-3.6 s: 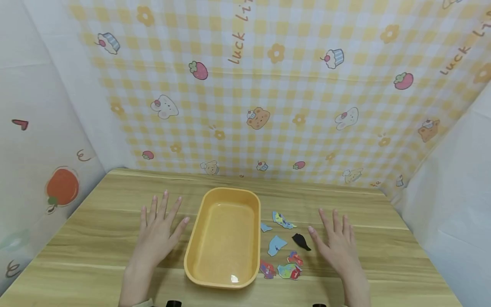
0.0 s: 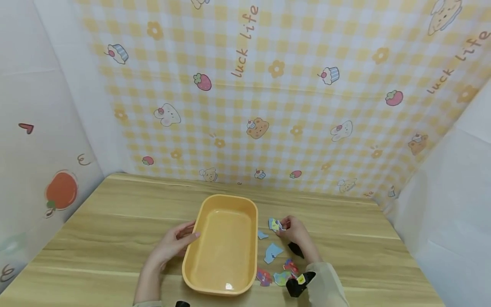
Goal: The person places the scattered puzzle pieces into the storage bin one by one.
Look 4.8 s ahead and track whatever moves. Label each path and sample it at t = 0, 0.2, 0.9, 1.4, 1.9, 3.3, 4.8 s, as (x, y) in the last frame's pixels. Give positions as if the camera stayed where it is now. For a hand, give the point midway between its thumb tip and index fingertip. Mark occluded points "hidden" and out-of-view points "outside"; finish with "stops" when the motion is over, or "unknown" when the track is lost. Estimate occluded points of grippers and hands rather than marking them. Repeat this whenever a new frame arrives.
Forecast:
blue and yellow printed puzzle piece: (276, 225) (277, 225) (278, 221) (276, 217) (274, 212) (232, 208) (223, 217)
right hand: (278, 232) (278, 231) (279, 226) (276, 223) (273, 215) (230, 209) (225, 218)

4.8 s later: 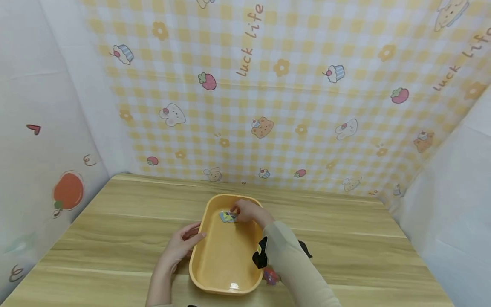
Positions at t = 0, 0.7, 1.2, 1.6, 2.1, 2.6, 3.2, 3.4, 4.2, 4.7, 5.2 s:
right hand: (230, 217) (235, 214) (241, 209) (246, 207) (253, 207) (264, 213) (274, 223) (275, 224) (289, 239) (295, 248) (295, 246)

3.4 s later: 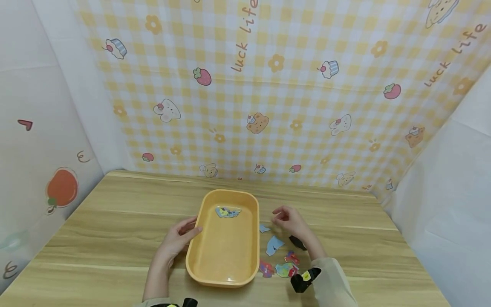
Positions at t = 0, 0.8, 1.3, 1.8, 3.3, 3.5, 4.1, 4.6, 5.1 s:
blue puzzle piece with black back: (297, 242) (297, 242) (299, 245) (299, 244) (294, 235) (294, 234) (294, 235) (292, 231) (288, 226)
right hand: (271, 218) (284, 233) (291, 242) (290, 240) (292, 238) (292, 238) (292, 237) (289, 232) (284, 225)

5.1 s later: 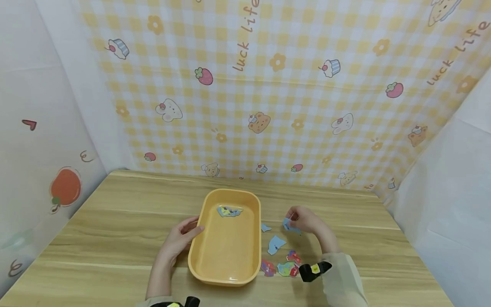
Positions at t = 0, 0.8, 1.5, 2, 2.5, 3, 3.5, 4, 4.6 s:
blue puzzle piece with black back: (290, 225) (272, 213) (253, 209) (242, 211) (238, 216) (240, 219) stops
right hand: (286, 224) (268, 212) (249, 208) (237, 211) (235, 215) stops

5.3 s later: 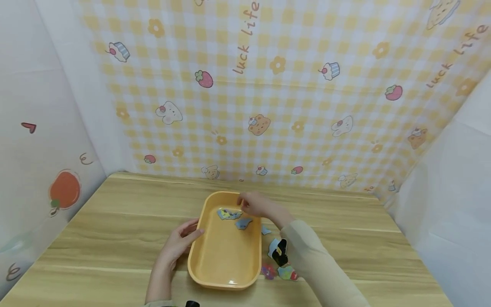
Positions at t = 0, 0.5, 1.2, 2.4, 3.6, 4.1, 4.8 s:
small light blue puzzle piece: (265, 230) (265, 230) (265, 230) (263, 229) (267, 226) (270, 221) (271, 215)
right hand: (237, 208) (249, 197) (259, 207) (261, 233) (269, 229) (272, 225) (271, 218)

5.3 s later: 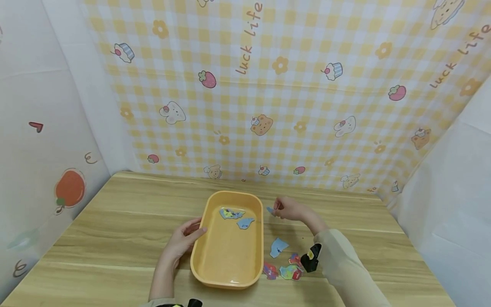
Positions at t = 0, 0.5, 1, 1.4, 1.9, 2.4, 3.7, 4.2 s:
small light blue puzzle piece: (272, 211) (266, 208) (256, 206) (246, 209) (235, 212) (227, 219) (224, 225) (225, 225)
right hand: (272, 213) (267, 210) (256, 208) (246, 212) (235, 214) (229, 220) (222, 220) (231, 214)

